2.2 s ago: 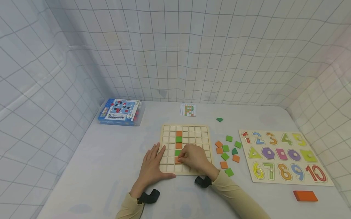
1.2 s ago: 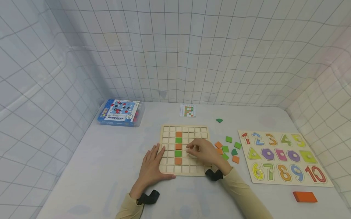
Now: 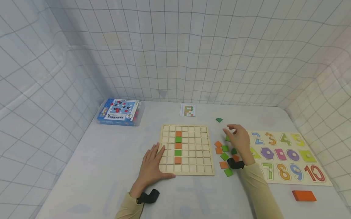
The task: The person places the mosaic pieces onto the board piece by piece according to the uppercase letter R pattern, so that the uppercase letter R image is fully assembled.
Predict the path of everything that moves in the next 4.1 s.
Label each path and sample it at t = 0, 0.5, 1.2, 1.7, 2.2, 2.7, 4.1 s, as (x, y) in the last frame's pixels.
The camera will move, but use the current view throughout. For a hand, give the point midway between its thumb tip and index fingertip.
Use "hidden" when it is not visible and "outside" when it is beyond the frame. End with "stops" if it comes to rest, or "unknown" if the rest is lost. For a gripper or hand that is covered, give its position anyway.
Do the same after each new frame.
light green square tile: (228, 139) (228, 139) (228, 138) (229, 138) (226, 137) (197, 146) (178, 167)
right hand: (220, 128) (222, 132) (222, 137) (222, 139) (218, 138) (192, 147) (174, 168)

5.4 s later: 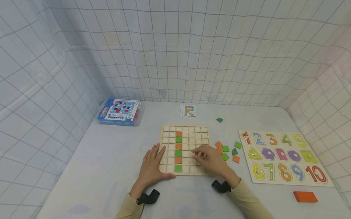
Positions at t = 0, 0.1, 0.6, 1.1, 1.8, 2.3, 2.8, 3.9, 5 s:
light green square tile: (226, 148) (226, 148) (226, 148) (226, 148) (225, 148) (225, 148) (226, 147) (225, 146) (186, 133)
right hand: (186, 155) (191, 150) (213, 140) (220, 140) (219, 144) (219, 147) (218, 148) (216, 147) (180, 133)

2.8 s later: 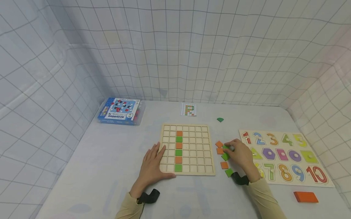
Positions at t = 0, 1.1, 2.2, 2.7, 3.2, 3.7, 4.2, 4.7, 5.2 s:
light green square tile: (227, 147) (226, 146) (186, 133) stops
right hand: (218, 148) (217, 147) (180, 133) (179, 133) (179, 134) (183, 132) (199, 128) (210, 130) (213, 134)

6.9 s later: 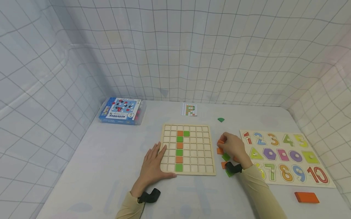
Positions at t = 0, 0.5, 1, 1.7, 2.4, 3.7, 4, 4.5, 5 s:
orange square tile: (221, 141) (212, 135) (195, 133) stops
right hand: (214, 143) (204, 134) (187, 133) (187, 133) (190, 127) (214, 117) (215, 119) (216, 121) (218, 125)

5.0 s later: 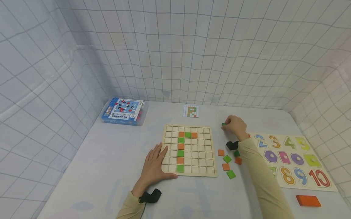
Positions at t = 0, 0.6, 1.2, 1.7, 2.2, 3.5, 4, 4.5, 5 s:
dark green quarter-circle tile: (224, 124) (212, 127) (201, 135) stops
right hand: (219, 126) (207, 129) (196, 135) (195, 136) (196, 136) (211, 142) (217, 150) (220, 156) (221, 159)

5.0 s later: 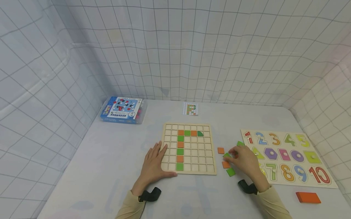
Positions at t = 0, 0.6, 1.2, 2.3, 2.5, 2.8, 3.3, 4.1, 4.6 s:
light green square tile: (227, 156) (227, 156) (227, 156) (208, 140) (203, 139) (201, 139) stops
right hand: (221, 157) (221, 158) (222, 157) (203, 141) (198, 140) (196, 140) stops

